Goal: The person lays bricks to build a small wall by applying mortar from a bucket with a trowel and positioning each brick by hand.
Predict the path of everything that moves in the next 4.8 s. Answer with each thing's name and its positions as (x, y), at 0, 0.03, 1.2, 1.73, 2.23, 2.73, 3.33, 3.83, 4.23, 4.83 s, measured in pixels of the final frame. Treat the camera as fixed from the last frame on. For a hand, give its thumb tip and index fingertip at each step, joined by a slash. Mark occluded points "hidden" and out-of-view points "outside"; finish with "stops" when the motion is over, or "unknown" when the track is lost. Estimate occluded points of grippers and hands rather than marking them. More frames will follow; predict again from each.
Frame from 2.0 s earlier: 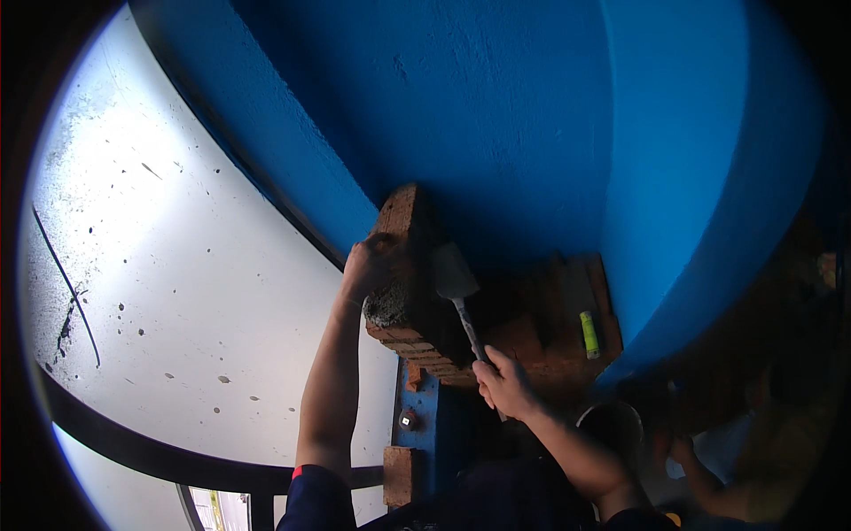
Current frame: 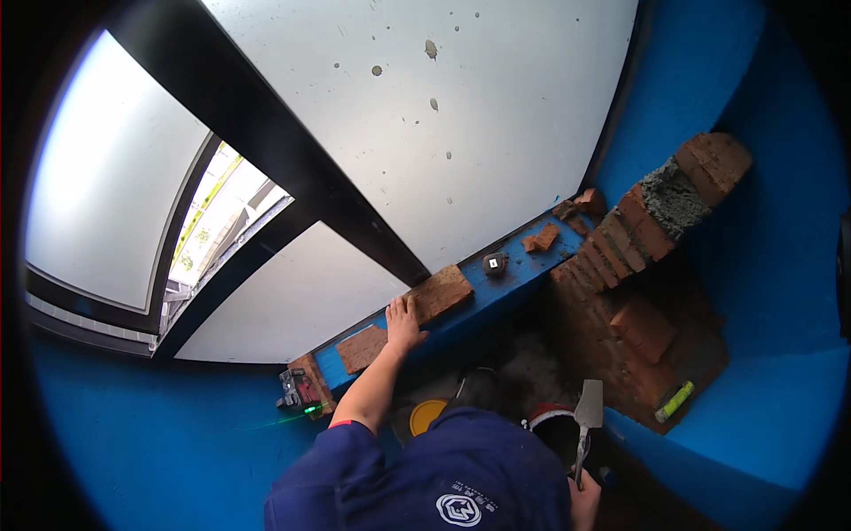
steel brick trowel: (586, 425) (584, 425) (571, 464) (580, 452) (578, 446) (567, 433) (576, 441) (543, 418) (511, 365) (445, 322)
smooth red brick piece: (642, 328) (642, 328) (626, 362) (520, 338) (553, 225) (544, 237) stops
rough orange-brown brick: (436, 295) (436, 295) (436, 295) (436, 295) (436, 295) (436, 291) (436, 330) (437, 346) (429, 312) (414, 319)
left hand: (425, 332)/(409, 297) (425, 331)/(410, 295) (632, 338)/(639, 355) (538, 329)/(537, 336) (555, 257)/(548, 232) (438, 331)/(422, 295) (421, 334)/(434, 339) (421, 343)/(443, 347) (398, 305)/(428, 310) (407, 319)/(414, 317)
right hand: (571, 478)/(570, 472) (570, 476)/(571, 471) (533, 497)/(537, 490) (550, 490)/(548, 497) (560, 478)/(559, 484) (560, 478)/(559, 479) (555, 488)/(555, 487) (548, 472)/(551, 462) (531, 425)/(530, 432) (478, 357)/(488, 365)

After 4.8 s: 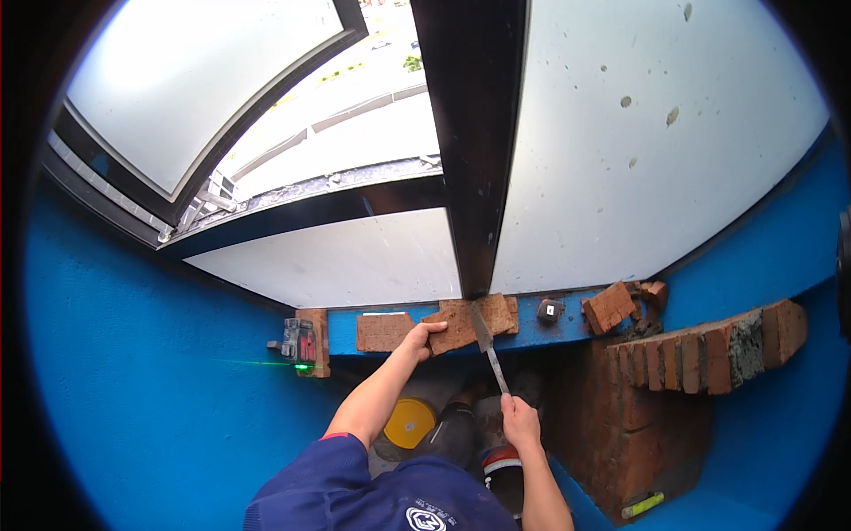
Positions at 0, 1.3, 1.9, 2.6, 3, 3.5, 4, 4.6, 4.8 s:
steel brick trowel: (489, 348) (531, 434) (547, 441) (548, 449) (545, 444) (596, 465) (798, 446) (790, 395) (776, 457)
rough orange-brown brick: (455, 327) (484, 350) (763, 336) (757, 340) (761, 350) (765, 345) (765, 345) (763, 349) (738, 332)
left hand: (446, 322)/(451, 322) (476, 339)/(483, 328) (758, 280)/(735, 286) (749, 283)/(721, 292) (754, 295)/(721, 294) (718, 273)/(706, 271) (736, 400)/(745, 302) (753, 389)/(761, 302) (718, 386)/(719, 279)
right hand: (507, 397)/(509, 406) (522, 478)/(512, 490) (521, 472)/(513, 474) (524, 476)/(512, 481) (525, 477)/(512, 484) (564, 512)/(547, 517) (716, 527)/(723, 502) (726, 489)/(747, 469) (690, 522)/(706, 508)

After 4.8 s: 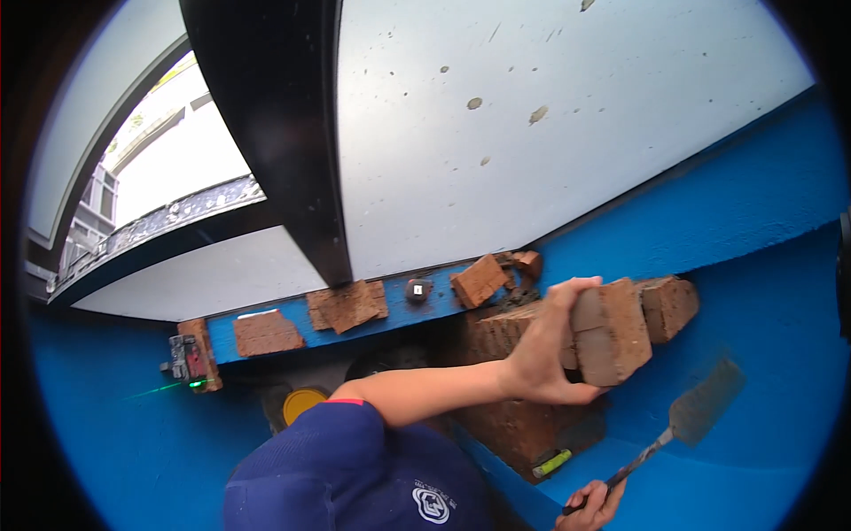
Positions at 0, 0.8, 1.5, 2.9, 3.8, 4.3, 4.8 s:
steel brick trowel: (678, 425) (519, 426) (501, 429) (594, 441) (550, 452) (555, 474) (531, 452)
rough orange-brown brick: (612, 332) (271, 334) stops
broken orange half brick: (351, 305) (351, 305) (359, 297) (561, 501) (647, 328) (655, 389) (463, 430)
left hand: (595, 378)/(590, 280) (281, 348)/(277, 311) (357, 317)/(348, 273) (495, 486)/(553, 479) (639, 345)/(646, 280) (648, 396)/(659, 336) (460, 426)/(460, 421)
right hand: (600, 487)/(614, 472) (498, 494)/(509, 476) (480, 497)/(488, 484) (512, 483)/(496, 482) (473, 470)/(463, 456) (484, 492)/(477, 482) (473, 508)/(474, 499)

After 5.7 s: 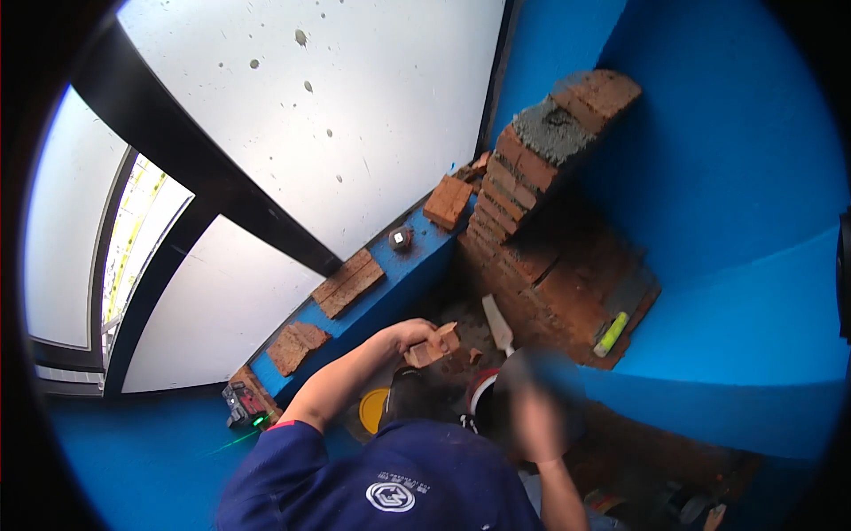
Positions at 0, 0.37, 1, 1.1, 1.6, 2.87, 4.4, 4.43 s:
steel brick trowel: (503, 335) (542, 309) (517, 304) (516, 315) (615, 298) (509, 324) (500, 360) (504, 360)
broken orange half brick: (433, 345) (448, 345) (464, 368) (468, 344) (463, 325) (432, 336) (442, 360) (438, 362)
left hand: (440, 346)/(445, 343) (446, 366)/(452, 316) (468, 375)/(467, 356) (458, 360)/(453, 337) (446, 333)/(446, 322) (433, 332)/(430, 325) (418, 340)/(448, 337) (415, 344)/(444, 341)
right hand: (521, 392)/(527, 396) (514, 390)/(517, 387) (512, 383)/(512, 381) (517, 394)/(514, 400) (548, 395)/(541, 404) (515, 400)/(516, 407) (517, 406)/(523, 417) (518, 407)/(523, 419)

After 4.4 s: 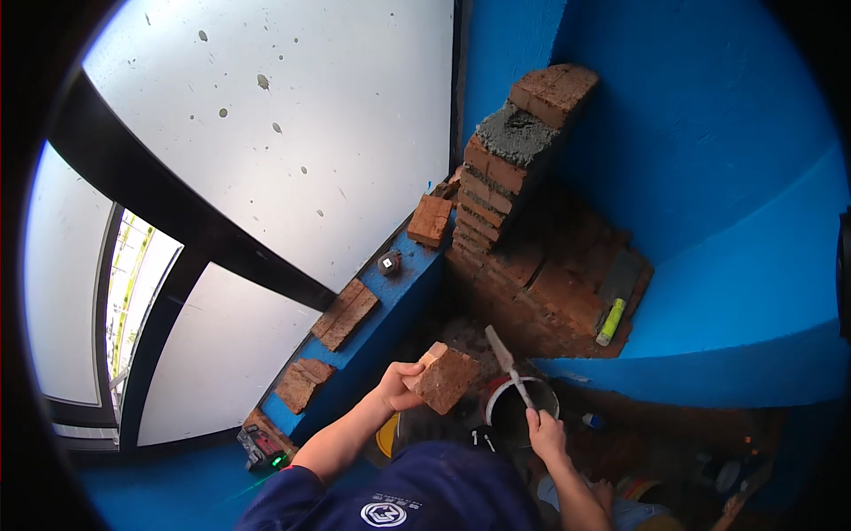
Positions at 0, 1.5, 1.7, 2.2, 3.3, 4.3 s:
steel brick trowel: (508, 365) (558, 320) (567, 331) (571, 355) (625, 141) (560, 122)
broken orange half brick: (443, 377) (476, 268) (493, 163) (516, 116) (521, 133) (531, 145)
left hand: (417, 364)/(445, 356) (485, 320)/(465, 218) (515, 212)/(476, 134) (536, 137)/(494, 88) (555, 175)/(469, 117) (540, 173)/(475, 118)
right hand: (530, 409)/(538, 420) (523, 395)/(524, 393) (533, 404)/(532, 412) (528, 414)/(522, 424) (617, 287)/(618, 258) (610, 220)/(613, 196)

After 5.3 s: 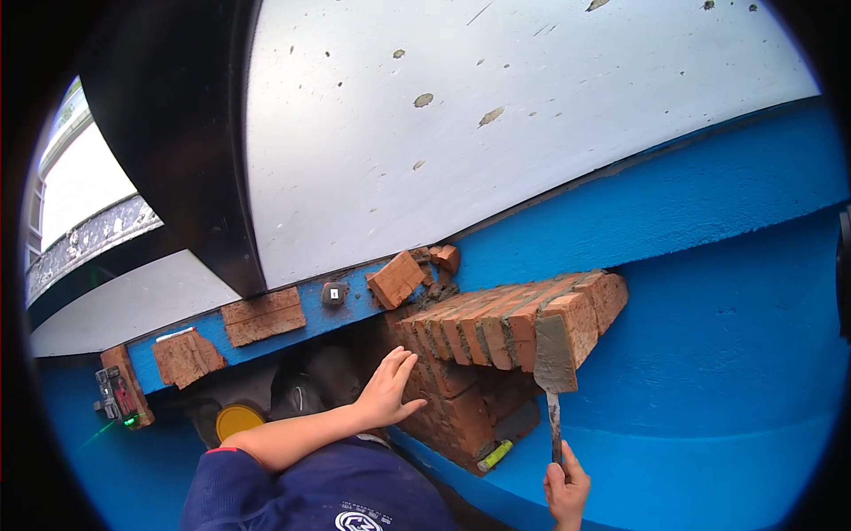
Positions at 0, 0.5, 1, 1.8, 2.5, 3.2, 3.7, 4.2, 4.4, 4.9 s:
steel brick trowel: (555, 378) (636, 326) (611, 333) (604, 338) (617, 316) (492, 296) (513, 297) (547, 274) (591, 258) (618, 302)
left hand: (426, 402)/(418, 355) (561, 371)/(554, 298) (558, 368)/(556, 301) (554, 368)/(553, 303) (554, 372)/(553, 302) (461, 353)/(469, 327) (487, 326)/(479, 333) (526, 281)/(530, 294) (562, 281)/(564, 287) (594, 326)/(590, 313)
right hand: (556, 465)/(565, 444) (613, 426)/(626, 403) (611, 429)/(617, 406) (598, 429)/(604, 410) (617, 393)/(622, 376) (422, 408)/(421, 389) (420, 448)/(420, 447) (408, 476)/(404, 477) (400, 457)/(397, 459) (369, 457)/(366, 459)

